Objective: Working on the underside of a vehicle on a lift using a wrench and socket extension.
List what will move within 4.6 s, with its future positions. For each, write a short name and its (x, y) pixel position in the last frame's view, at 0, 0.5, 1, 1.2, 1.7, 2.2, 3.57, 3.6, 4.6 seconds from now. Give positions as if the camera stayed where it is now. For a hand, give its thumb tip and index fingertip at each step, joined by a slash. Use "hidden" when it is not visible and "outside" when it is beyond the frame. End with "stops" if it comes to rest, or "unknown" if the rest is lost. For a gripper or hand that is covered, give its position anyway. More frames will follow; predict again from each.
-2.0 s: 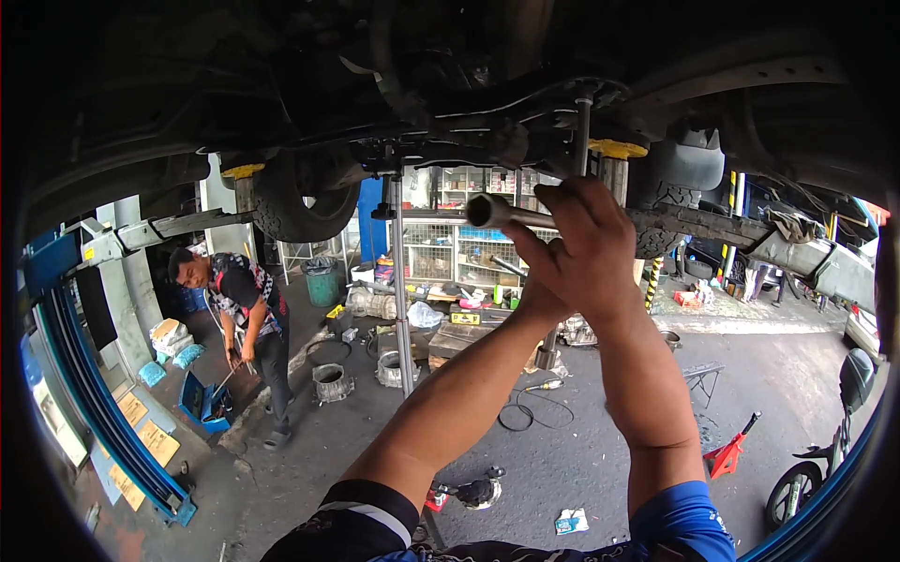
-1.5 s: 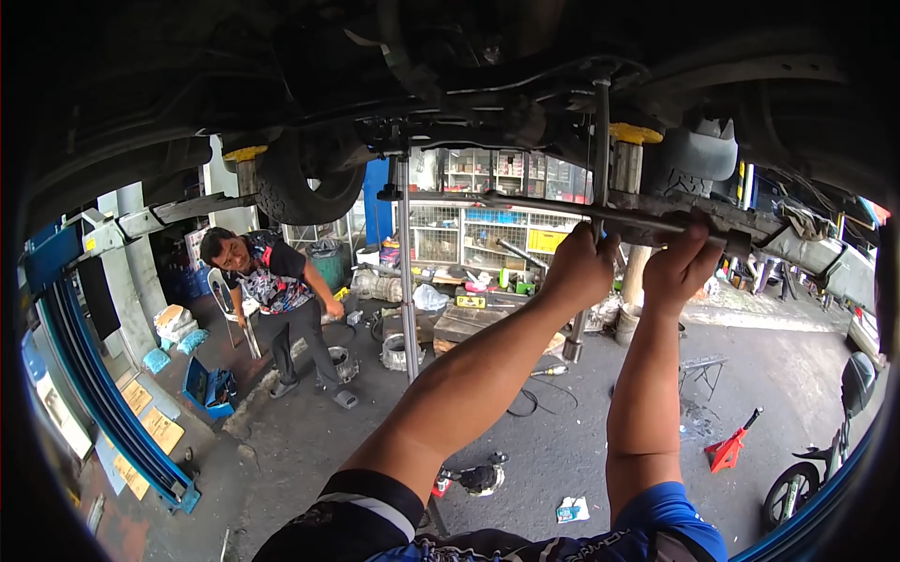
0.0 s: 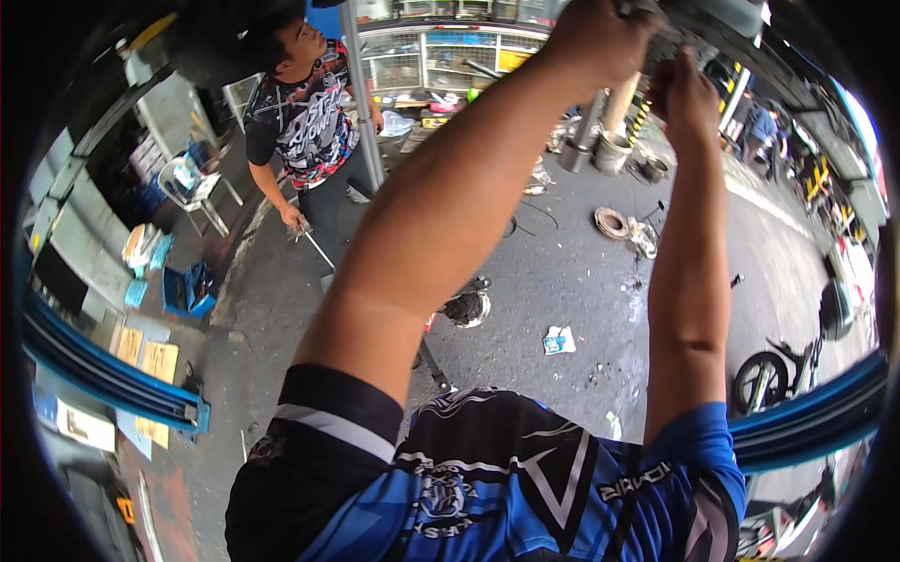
steel four-way cross wrench: (619, 42) (607, 38) (599, 39) (586, 24) (590, 52) outside outside (606, 3) (589, 5)
left hand: (660, 15)/(636, 13) (644, 15)/(647, 31) (619, 91)/(604, 117) (616, 73)/(597, 96) (610, 38)/(586, 49) (613, 38)/(589, 51) (602, 23)/(572, 3) (610, 26)/(581, 8) (598, 64)/(587, 83)
right hand: (688, 49)/(667, 63) outside/(676, 6) (664, 11)/(625, 21) (650, 29)/(640, 42) outside (682, 56)/(692, 58) (449, 37)/outside (444, 26)/outside (678, 70)/(662, 61)

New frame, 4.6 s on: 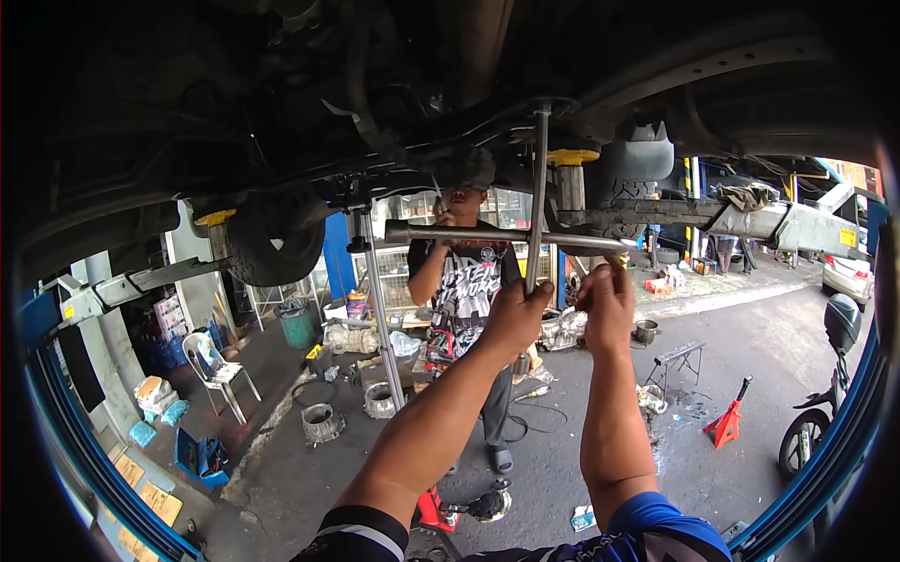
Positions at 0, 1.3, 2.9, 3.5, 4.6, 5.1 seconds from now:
steel four-way cross wrench: (536, 237) (522, 235) (331, 371) (261, 271) (299, 281) (247, 275)
left hand: (549, 283)/(545, 299) (539, 264)/(538, 263) outside outside (305, 313)/(308, 316) (277, 324)/(278, 332)
right hand: (600, 264)/(591, 260) (561, 260)/(598, 229) (313, 378)/(312, 325) (245, 269)/(250, 237) unknown

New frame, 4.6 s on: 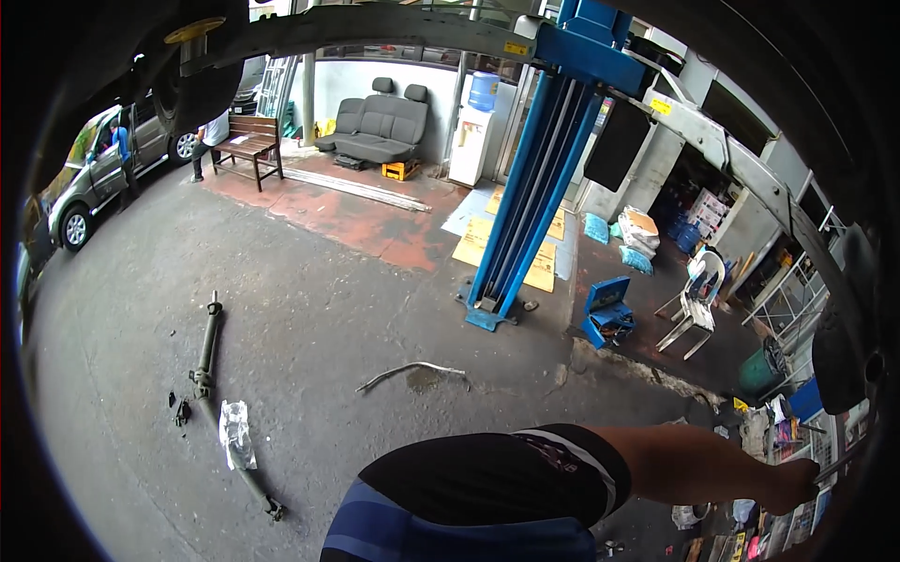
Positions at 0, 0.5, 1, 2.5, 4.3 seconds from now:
steel four-way cross wrench: (838, 464) (852, 411) hidden hidden (858, 394)
left hand: (808, 490)/(804, 488) (805, 481)/(795, 475) (818, 493)/(810, 489) (832, 468)/(826, 464) (829, 438)/(814, 447)

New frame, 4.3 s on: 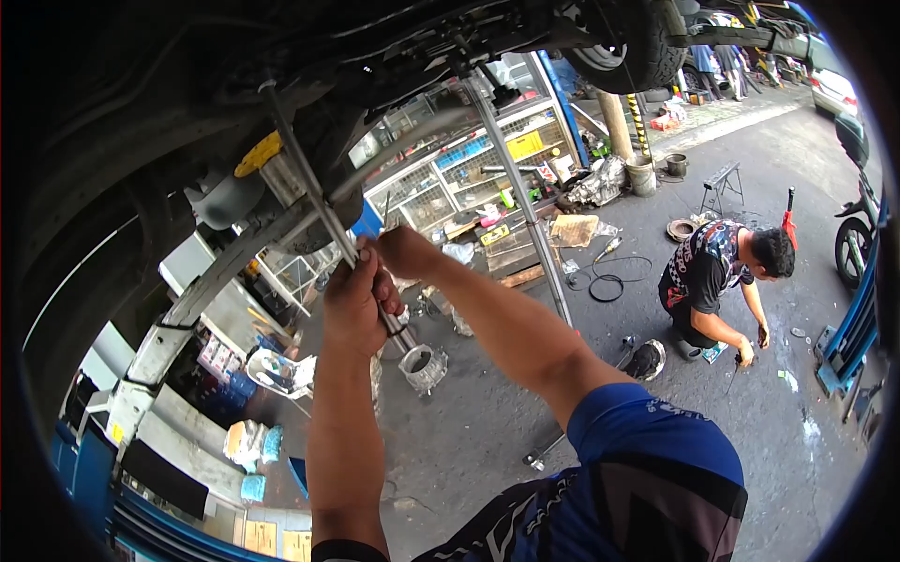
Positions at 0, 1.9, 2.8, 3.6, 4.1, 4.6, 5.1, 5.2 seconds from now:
steel four-way cross wrench: (322, 207) (339, 203) (331, 236) (346, 211) (343, 214) (349, 204) (324, 214) (327, 210)
left hand: (358, 250)/(369, 270) (356, 215)/(357, 224) (371, 251)/(368, 231) (418, 281)/(432, 288) (406, 255)/(413, 267) (408, 249)/(413, 266) (387, 247)/(394, 260) (389, 243)/(395, 256)
right hand: (361, 245)/(371, 254) (359, 247)/(354, 234) (324, 271)/(315, 231) (386, 190)/(376, 177) (363, 253)/(395, 172) (407, 162)/(407, 197) (309, 273)/(297, 207) (328, 235)/(322, 194)

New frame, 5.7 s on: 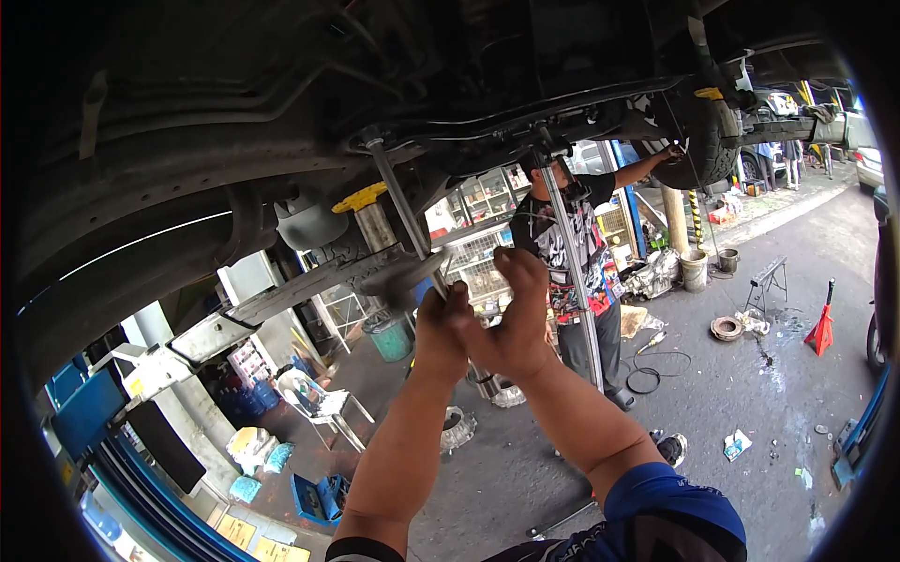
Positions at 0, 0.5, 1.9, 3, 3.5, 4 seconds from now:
left hand: (452, 285)/(461, 292) (460, 272)/(461, 283) (460, 288)/(467, 309) (454, 273)/(456, 284) (450, 265)/(454, 277) (461, 262)/(460, 275)
right hand: (460, 299)/(499, 250) (458, 289)/(460, 295) (478, 269)/(489, 293) (500, 281)/(525, 236) (480, 281)/(488, 264) (493, 199)/(467, 196)

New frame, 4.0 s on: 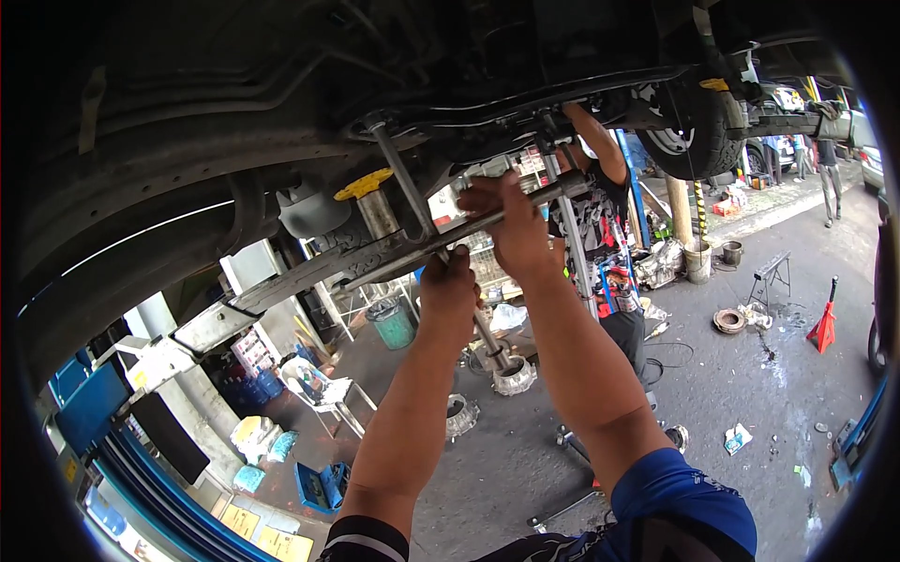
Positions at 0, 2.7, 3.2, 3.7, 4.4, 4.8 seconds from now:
steel four-way cross wrench: (436, 243) outside outside outside stops
right hand: (495, 185)/(469, 183) outside outside outside stops

